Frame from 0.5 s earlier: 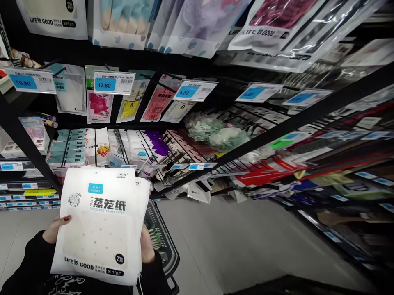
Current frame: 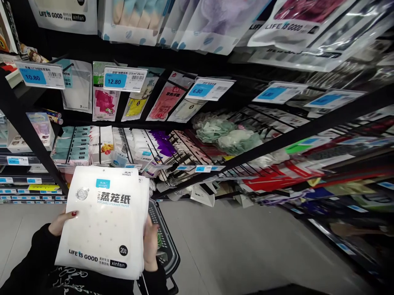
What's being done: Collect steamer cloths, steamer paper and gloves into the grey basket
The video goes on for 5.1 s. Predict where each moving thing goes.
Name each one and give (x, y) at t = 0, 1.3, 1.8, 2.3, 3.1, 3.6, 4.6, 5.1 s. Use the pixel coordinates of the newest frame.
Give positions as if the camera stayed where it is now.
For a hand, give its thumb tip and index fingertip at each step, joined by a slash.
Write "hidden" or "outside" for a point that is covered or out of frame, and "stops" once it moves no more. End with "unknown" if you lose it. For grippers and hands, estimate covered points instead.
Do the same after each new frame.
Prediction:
white steamer paper pack: (100, 223) (237, 237) (194, 230) (168, 226) (151, 205) hidden hidden hidden
right hand: (148, 219)/(131, 210) (219, 220)/(208, 221) unknown

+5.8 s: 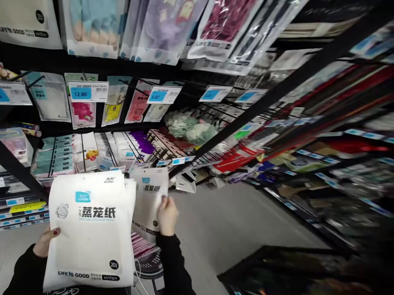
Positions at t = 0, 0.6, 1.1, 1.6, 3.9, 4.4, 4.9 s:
stack of white steamer paper packs: (90, 231) (92, 234) (90, 234) (92, 234) (92, 235) (94, 239) (96, 240)
white steamer paper pack: (87, 231) (89, 235) (89, 234) (94, 232) (148, 196) hidden hidden

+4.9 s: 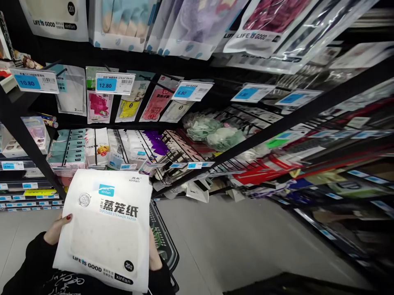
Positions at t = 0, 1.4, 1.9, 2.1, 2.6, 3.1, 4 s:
stack of white steamer paper packs: (105, 229) hidden hidden hidden (99, 223) (102, 226) (103, 225)
white steamer paper pack: (103, 229) outside (258, 248) (234, 233) (197, 211) hidden hidden

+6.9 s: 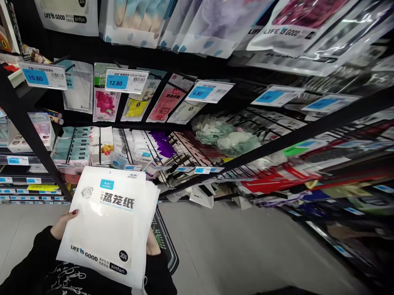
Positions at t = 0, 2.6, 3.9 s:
stack of white steamer paper packs: (106, 225) (98, 220) (107, 224)
white steamer paper pack: (103, 225) (201, 214) hidden
white steamer paper pack: hidden (97, 219) (105, 224)
left hand: (79, 211)/(86, 205) (77, 209)/(77, 196) (80, 209)/(83, 202)
right hand: (135, 216)/(130, 209) (268, 239)/(245, 233) (156, 223)/(137, 212)

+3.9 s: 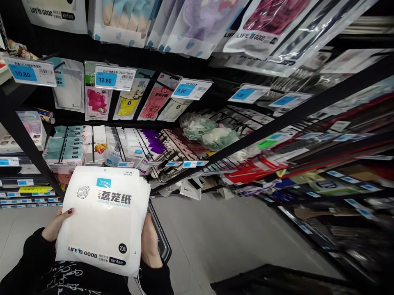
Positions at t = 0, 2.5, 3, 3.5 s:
white steamer paper pack: (100, 220) (155, 196) hidden hidden
left hand: (75, 207)/(78, 200) (74, 213)/(78, 206) (70, 211)/(72, 212) (77, 212)/(79, 212)
right hand: (148, 214)/(131, 206) (142, 207)/(134, 206) unknown

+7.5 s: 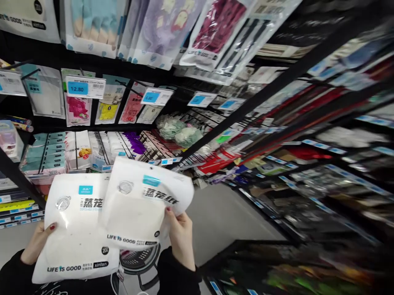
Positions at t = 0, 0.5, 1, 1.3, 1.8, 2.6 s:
stack of white steamer paper packs: (77, 229) (78, 229) (79, 230) (84, 232) (85, 231) (88, 233)
white steamer paper pack: (144, 204) (235, 243) (162, 195) (147, 202) hidden hidden
right hand: (166, 206)/(164, 204) (190, 203)/(179, 203) (191, 200)/(184, 200) (158, 203)/(156, 206) (110, 218)/(108, 214) unknown

